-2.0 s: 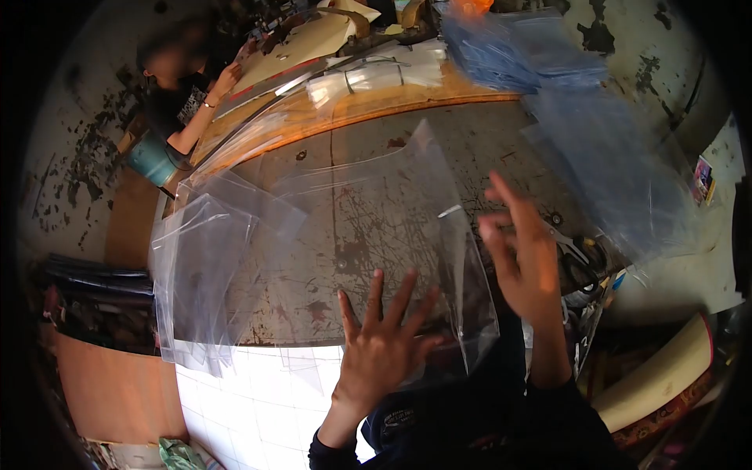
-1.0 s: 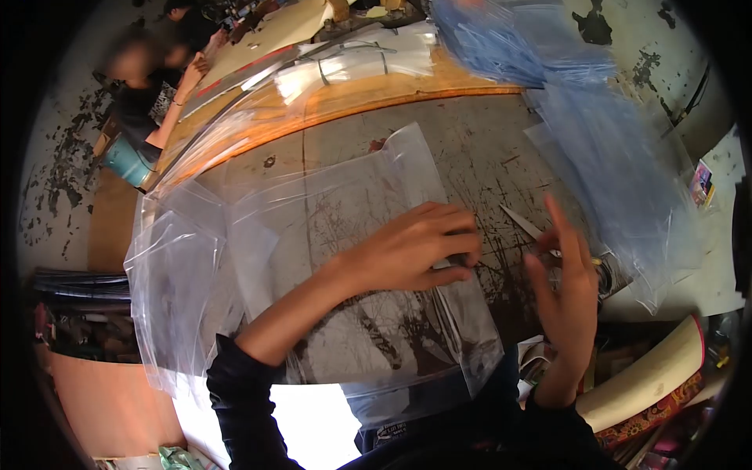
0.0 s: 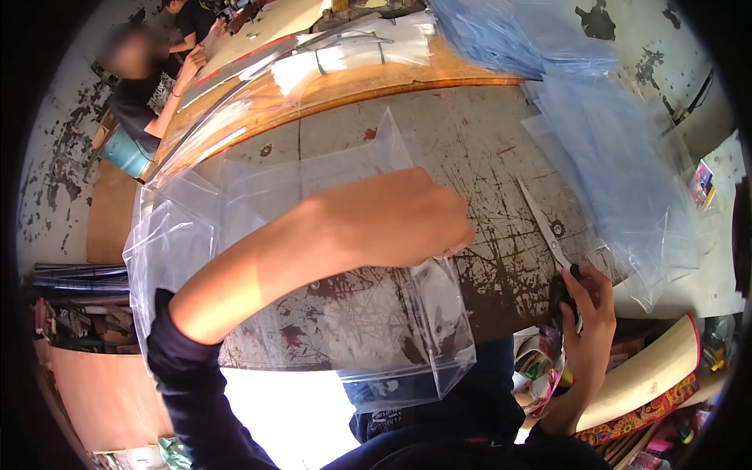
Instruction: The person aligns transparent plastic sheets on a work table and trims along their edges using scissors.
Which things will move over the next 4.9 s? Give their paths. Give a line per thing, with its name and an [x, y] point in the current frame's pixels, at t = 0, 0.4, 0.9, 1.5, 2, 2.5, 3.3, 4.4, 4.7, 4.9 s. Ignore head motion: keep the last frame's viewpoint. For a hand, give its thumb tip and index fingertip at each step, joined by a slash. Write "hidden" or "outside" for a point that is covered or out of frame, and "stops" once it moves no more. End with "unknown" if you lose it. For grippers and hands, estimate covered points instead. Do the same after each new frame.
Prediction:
black-handled scissors: [562, 262] [566, 295] [515, 350] [490, 373] [491, 372] [492, 374] [491, 371] [485, 373] stops
transparent plastic sheet: [341, 268] [349, 267] [353, 277] [349, 276] [348, 276] [348, 276] [350, 274] [351, 264] stops
left hand: [436, 242]/[441, 236] [455, 268]/[454, 262] [465, 285]/[464, 276] [469, 273]/[462, 270] stops
right hand: [570, 303]/[567, 272] [573, 330]/[591, 288] [493, 414]/[510, 368] [463, 411]/[483, 384] [463, 408]/[484, 381] [463, 405]/[484, 382] [464, 407]/[482, 382] [456, 405]/[476, 385] stops

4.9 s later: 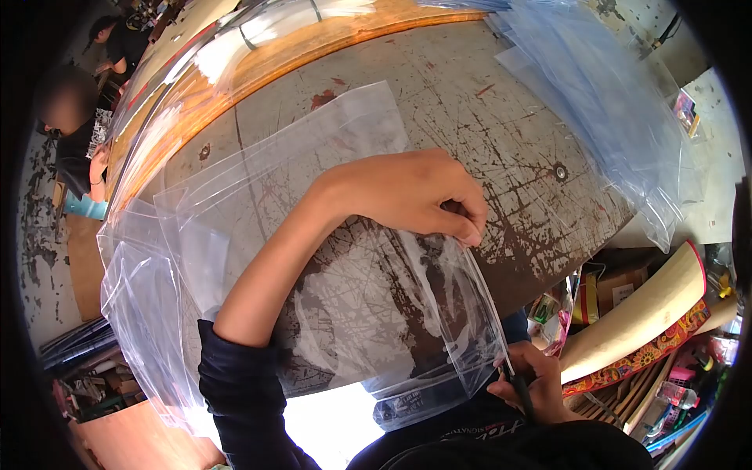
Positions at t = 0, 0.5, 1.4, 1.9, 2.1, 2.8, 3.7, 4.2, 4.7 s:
black-handled scissors: [503, 348] [510, 346] [511, 341] [506, 341] [507, 335] [504, 328] [503, 323] [503, 318] [501, 313]
left hand: [472, 241]/[467, 238] [472, 237]/[476, 238] [471, 229]/[473, 223] [441, 197]/[434, 193] [448, 208]/[443, 205] [462, 204]/[462, 196] [458, 198]/[455, 197] [435, 181]/[429, 178] [436, 179]/[427, 179]
right hand: [482, 391]/[497, 362] [494, 401]/[506, 367] [488, 388]/[502, 353] [489, 392]/[498, 353] [490, 391]/[501, 349] [483, 380]/[497, 340] [488, 377]/[497, 340] [487, 374]/[498, 331] [476, 361]/[494, 322]

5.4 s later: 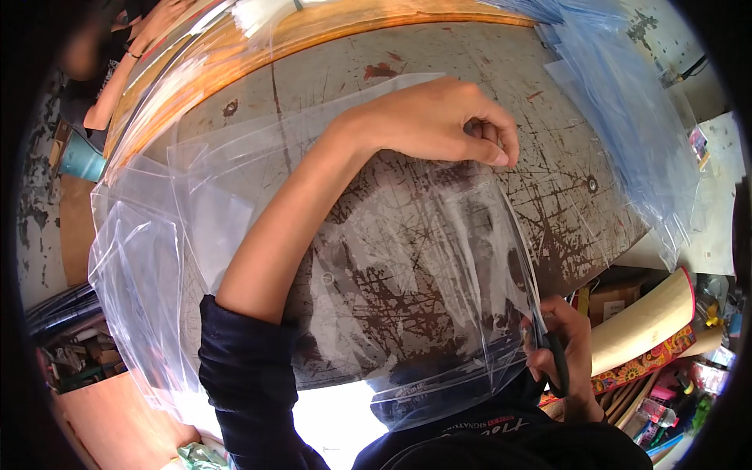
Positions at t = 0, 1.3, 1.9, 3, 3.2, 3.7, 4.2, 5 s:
black-handled scissors: [535, 305] [536, 292] [540, 291] [544, 291] [559, 286] [575, 205] [588, 219] [588, 219]
transparent plastic sheet: [357, 244] [352, 238] [360, 242] [362, 241] [360, 242] [346, 254] [357, 259] [608, 161]
left hand: [506, 164]/[500, 163] [478, 123]/[456, 123] [505, 147]/[469, 145] [507, 136]/[480, 145] [510, 135]/[480, 144] [455, 114]/[460, 111] [464, 114]/[472, 93] [168, 241]/[124, 215]
right hand: [522, 362]/[528, 316] [533, 352]/[531, 313] [515, 350]/[532, 304] [526, 348]/[533, 305] [554, 352]/[546, 304] [579, 249]/[596, 203] [562, 325]/[586, 294] [726, 230]/[730, 208]

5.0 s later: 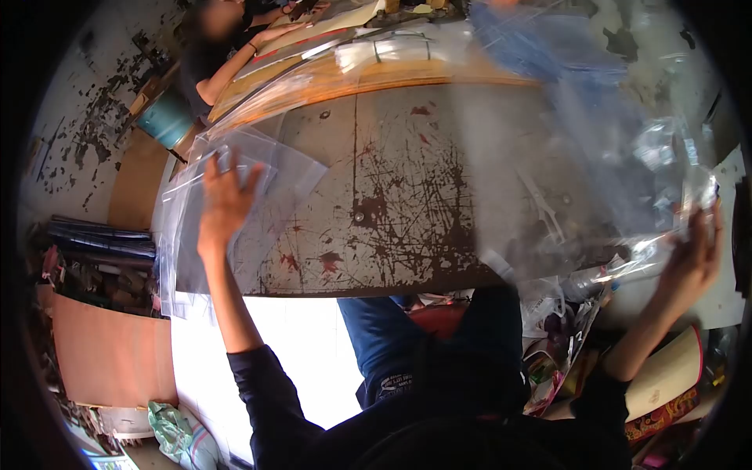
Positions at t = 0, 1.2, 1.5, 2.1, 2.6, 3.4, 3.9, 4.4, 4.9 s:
transparent plastic sheet: [241, 217] [411, 211] [417, 212] [417, 208] [419, 206] [366, 226] [166, 171] [416, 147] [372, 213]
left hand: [262, 174]/[236, 149] [452, 295]/[456, 253] [448, 284]/[454, 255] [442, 264]/[444, 252] [435, 269]/[438, 256] [251, 145]/[250, 148] [405, 312]/[243, 175] [474, 272]/[516, 220] [418, 310]/[447, 269]
right hand: [698, 217]/[703, 199] [506, 279]/[501, 258] [506, 274]/[510, 255] [621, 199]/[607, 164] [517, 265]/[515, 246] [492, 245]/[484, 252] [275, 182]/[247, 189] [551, 208]/[541, 205] [516, 248]/[520, 239]

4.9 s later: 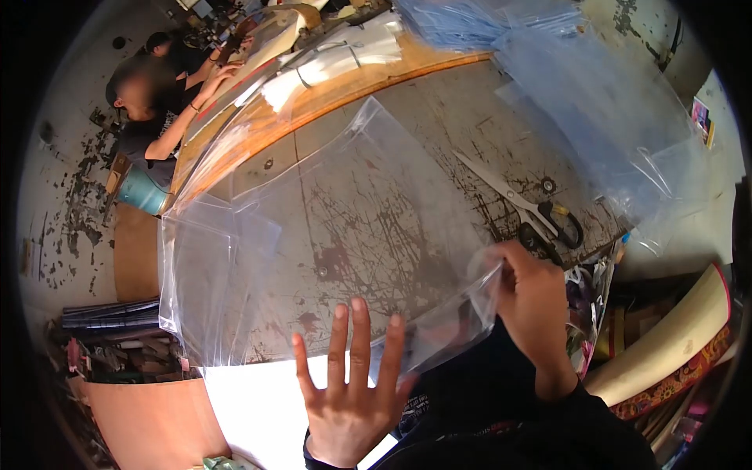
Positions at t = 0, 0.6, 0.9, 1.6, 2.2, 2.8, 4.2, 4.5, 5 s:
black-handled scissors: [526, 206] [526, 206] [526, 206] [565, 274] [515, 329] [514, 323] [518, 325] stops
transparent plastic sheet: [347, 247] [356, 247] [353, 244] [356, 248] [364, 256] stops
left hand: [394, 364]/[410, 322] [466, 350]/[456, 311] [476, 333]/[478, 301] [460, 335]/[484, 302] [471, 334]/[491, 315] [480, 332]/[495, 317] [477, 331]/[493, 314] [472, 336]/[494, 314] [471, 339]/[494, 314]
right hand: [492, 268]/[495, 258] [482, 274]/[491, 277] [495, 278]/[500, 274] [551, 331]/[565, 279] [502, 392]/[515, 352] [506, 385]/[518, 346] stops

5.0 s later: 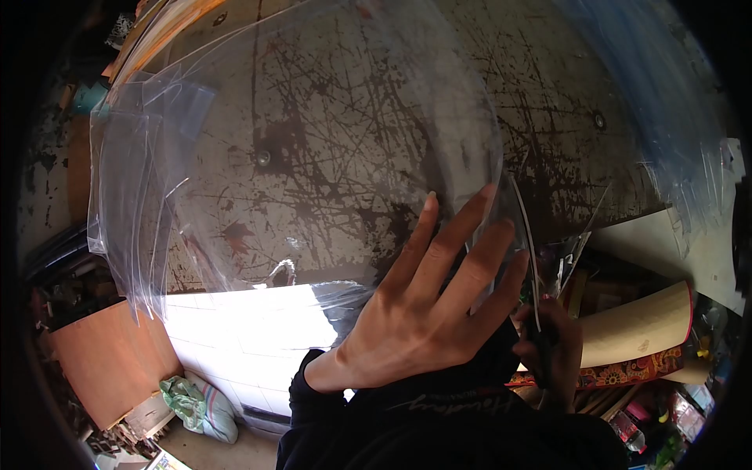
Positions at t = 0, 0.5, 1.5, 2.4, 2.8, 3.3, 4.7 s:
black-handled scissors: [536, 286] [601, 204] [593, 128] [593, 128] [593, 128] [593, 128] [516, 289]
transparent plastic sheet: [331, 147] [319, 149] [300, 133] [304, 144] [300, 144] [282, 145] [306, 148]
left hand: [471, 291]/[516, 266] [478, 287]/[497, 263] [470, 285]/[508, 260] [453, 330]/[496, 310] [462, 330]/[499, 306] [427, 328]/[428, 302] [472, 118]/[473, 113]
right hand: [500, 354]/[519, 310] [585, 260]/[617, 215] [512, 196]/[517, 178] [560, 67]/[556, 40] [495, 184]/[508, 173] [490, 151]/[505, 146] [480, 344]/[501, 297]

